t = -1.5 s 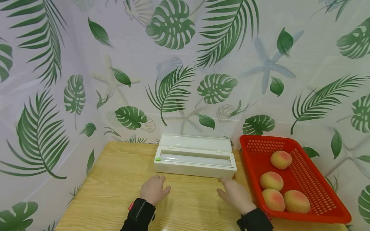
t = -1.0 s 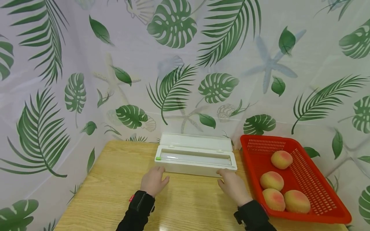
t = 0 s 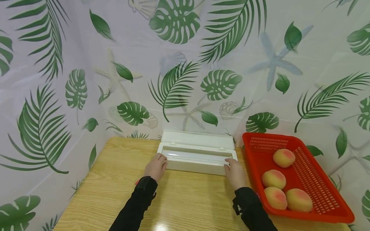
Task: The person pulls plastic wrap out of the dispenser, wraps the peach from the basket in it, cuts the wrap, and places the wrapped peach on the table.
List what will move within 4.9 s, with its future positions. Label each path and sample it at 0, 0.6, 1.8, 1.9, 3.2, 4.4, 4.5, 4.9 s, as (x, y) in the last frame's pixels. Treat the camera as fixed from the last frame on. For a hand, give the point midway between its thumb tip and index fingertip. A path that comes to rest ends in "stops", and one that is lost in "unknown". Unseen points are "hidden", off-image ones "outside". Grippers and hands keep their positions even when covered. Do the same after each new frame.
left hand: (175, 157) (174, 153) (173, 153) (173, 153) (175, 154) (173, 149) stops
right hand: (227, 159) (227, 158) (228, 158) (228, 158) (229, 156) (231, 154) stops

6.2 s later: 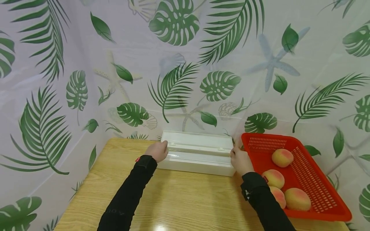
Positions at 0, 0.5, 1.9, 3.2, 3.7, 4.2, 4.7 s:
clear plastic wrap: (199, 154) (198, 155) (199, 152) (199, 150) (199, 148) stops
left hand: (174, 146) (174, 149) (174, 145) (174, 143) (173, 140) (173, 138) (172, 136)
right hand: (233, 149) (231, 154) (233, 149) (234, 147) (236, 145) (238, 143) (240, 140)

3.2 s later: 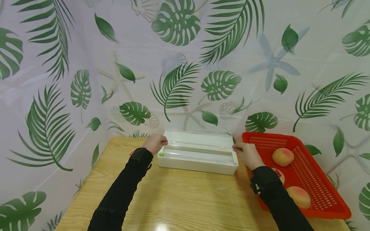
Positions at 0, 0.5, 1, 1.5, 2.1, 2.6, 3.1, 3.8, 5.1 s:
clear plastic wrap: (200, 149) (200, 147) (200, 146) (201, 145) (201, 143) (200, 142) (202, 140) (203, 140) (204, 155)
left hand: (175, 141) (174, 139) (174, 136) (174, 134) (173, 130) (172, 127) (171, 125) (169, 125) (164, 148)
right hand: (235, 146) (236, 143) (238, 141) (240, 139) (243, 134) (245, 132) (249, 130) (254, 128) (265, 156)

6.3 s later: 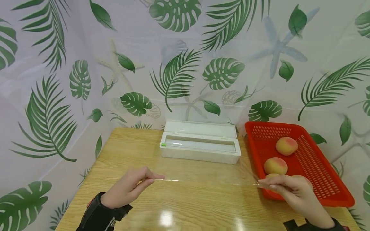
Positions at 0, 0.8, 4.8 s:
clear plastic wrap: (205, 169) (202, 188) (198, 190)
left hand: (162, 177) (166, 205) (164, 230)
right hand: (265, 179) (251, 208) unknown

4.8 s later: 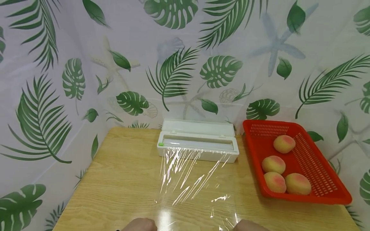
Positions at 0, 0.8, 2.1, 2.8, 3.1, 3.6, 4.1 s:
left hand: (163, 230) (184, 225) (188, 228) stops

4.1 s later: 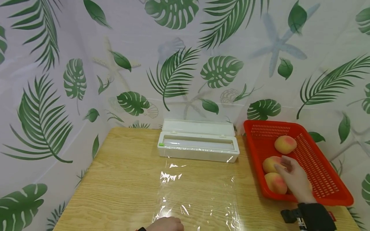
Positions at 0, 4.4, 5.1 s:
yellow-pink peach: (272, 165) (279, 157) (267, 156)
left hand: (189, 229) (180, 194) (180, 196)
right hand: (277, 155) (275, 153) (265, 153)

